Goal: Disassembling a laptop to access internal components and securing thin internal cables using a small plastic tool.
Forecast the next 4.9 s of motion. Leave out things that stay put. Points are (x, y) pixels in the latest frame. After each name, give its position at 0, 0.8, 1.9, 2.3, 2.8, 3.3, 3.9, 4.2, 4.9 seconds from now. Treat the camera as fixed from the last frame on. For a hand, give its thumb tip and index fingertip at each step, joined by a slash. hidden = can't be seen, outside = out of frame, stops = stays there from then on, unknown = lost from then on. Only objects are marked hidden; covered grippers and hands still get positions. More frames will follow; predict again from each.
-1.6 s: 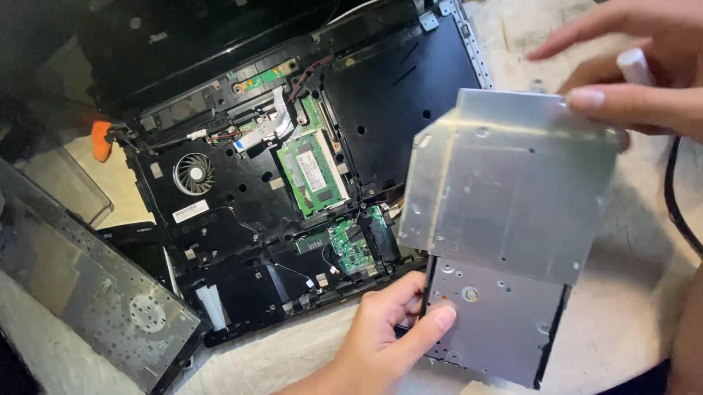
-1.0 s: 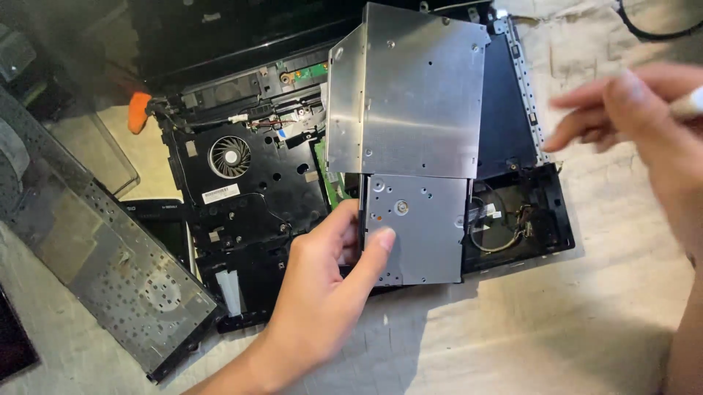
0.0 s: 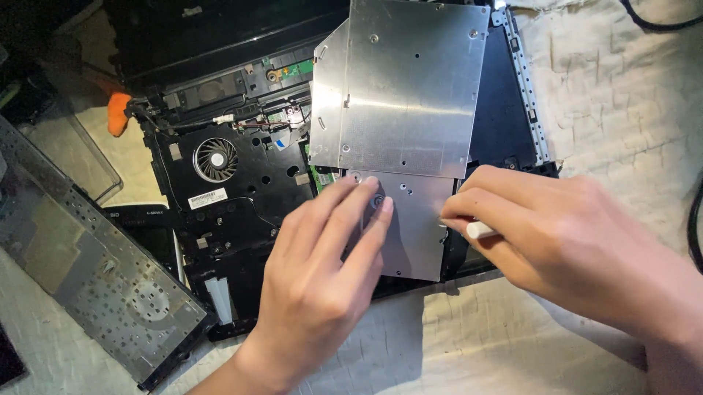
silver optical drive: (402, 137) (398, 135) (378, 99) (383, 98) (373, 89) (389, 135) (385, 120) stops
small white screwdriver: (477, 230) hidden hidden hidden (367, 173) (389, 138) (424, 83) (421, 86) (417, 110)
left hand: (364, 230)/(385, 209) (419, 292)/(382, 209) (398, 295)/(374, 218) (387, 287)/(374, 224) (398, 286)/(373, 208) (400, 285)/(375, 209) (419, 277)/(412, 209) (421, 277)/(419, 208) (420, 279)/(418, 209)
right hand: (462, 226)/(453, 220) (465, 205)/(475, 226) (369, 156)/(378, 179) (365, 159)/(379, 185) (389, 162)/(358, 167) unknown

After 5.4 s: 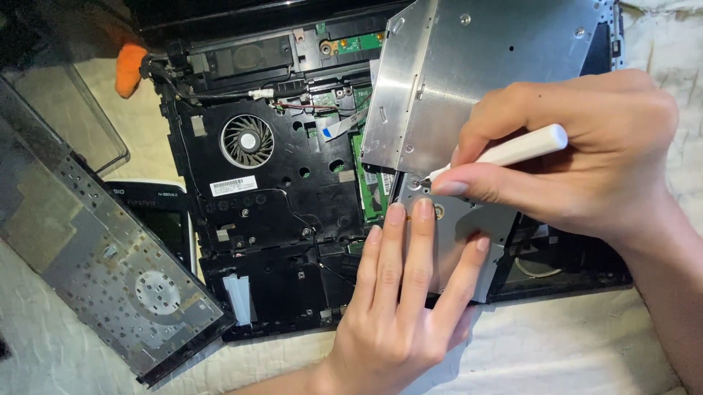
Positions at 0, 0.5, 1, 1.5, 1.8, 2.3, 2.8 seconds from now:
silver optical drive: (450, 121) (449, 123) (455, 121) (458, 112) (460, 98) (463, 112) (466, 115)
small white screwdriver: (500, 155) (493, 161) (491, 178) (455, 191) (432, 194) (423, 192) (415, 190)
left hand: (478, 310)/(483, 237) (469, 304)/(482, 234) (468, 301)/(481, 236) (463, 288)/(464, 245) (458, 293)/(439, 256) (462, 291)/(449, 249) (471, 272)/(447, 258)
right hand: (429, 169)/(468, 164) (429, 190)/(466, 169) (419, 199)/(459, 181) (453, 200)/(446, 183) (403, 199)/(414, 165) (413, 220)/(407, 189) (427, 187)/(427, 173)

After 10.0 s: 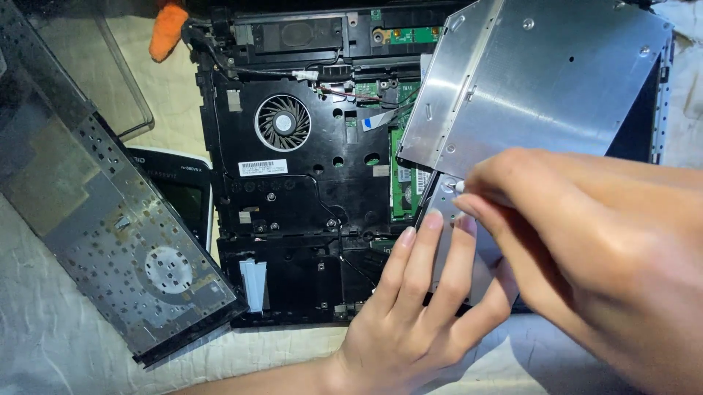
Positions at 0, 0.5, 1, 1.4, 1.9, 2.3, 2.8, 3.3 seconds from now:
silver optical drive: (522, 118) (527, 151) (521, 150) (546, 178) (556, 193) (560, 199) (621, 217) (690, 238)
small white screwdriver: hidden (626, 127) outside (692, 21) outside (677, 38) hidden hidden
left hand: (492, 295)/(502, 262) (501, 306)/(523, 263) (493, 334)/(528, 286) (532, 339)/(536, 303) (530, 346)/(533, 302) (510, 321)/(541, 310) (536, 369)/(554, 364) (510, 354)/(488, 348)

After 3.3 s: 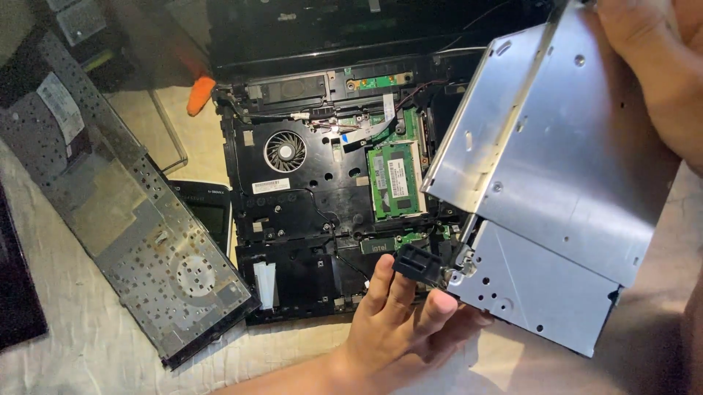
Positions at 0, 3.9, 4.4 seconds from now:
silver optical drive: (555, 187) (551, 113) (551, 113)
left hand: (486, 332)/(450, 309) (457, 300)/(462, 246) (404, 333)/(393, 271)
right hand: outside/(589, 38) (395, 235)/(431, 201) (267, 190)/(284, 197)

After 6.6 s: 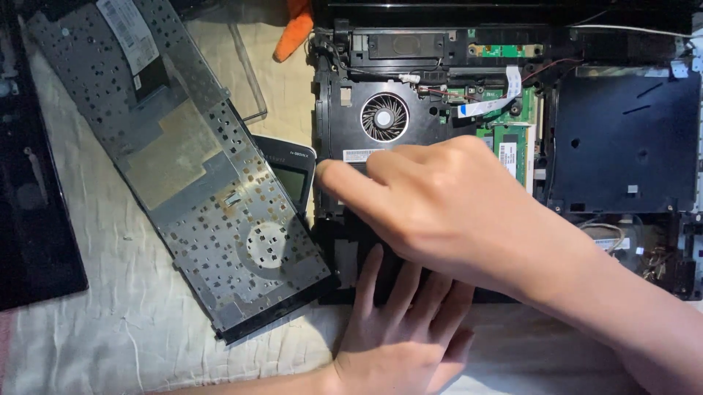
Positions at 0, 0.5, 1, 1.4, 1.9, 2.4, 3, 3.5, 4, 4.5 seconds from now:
right hand: (384, 177)/(352, 178) (360, 188)/(328, 173) (362, 171)/(365, 175) (376, 187)/(327, 179) (363, 189)/(354, 164) (389, 188)/(301, 166) (364, 176)/(358, 172) (327, 168)/(361, 163) (354, 187)/(359, 171) (374, 196)/(333, 158)

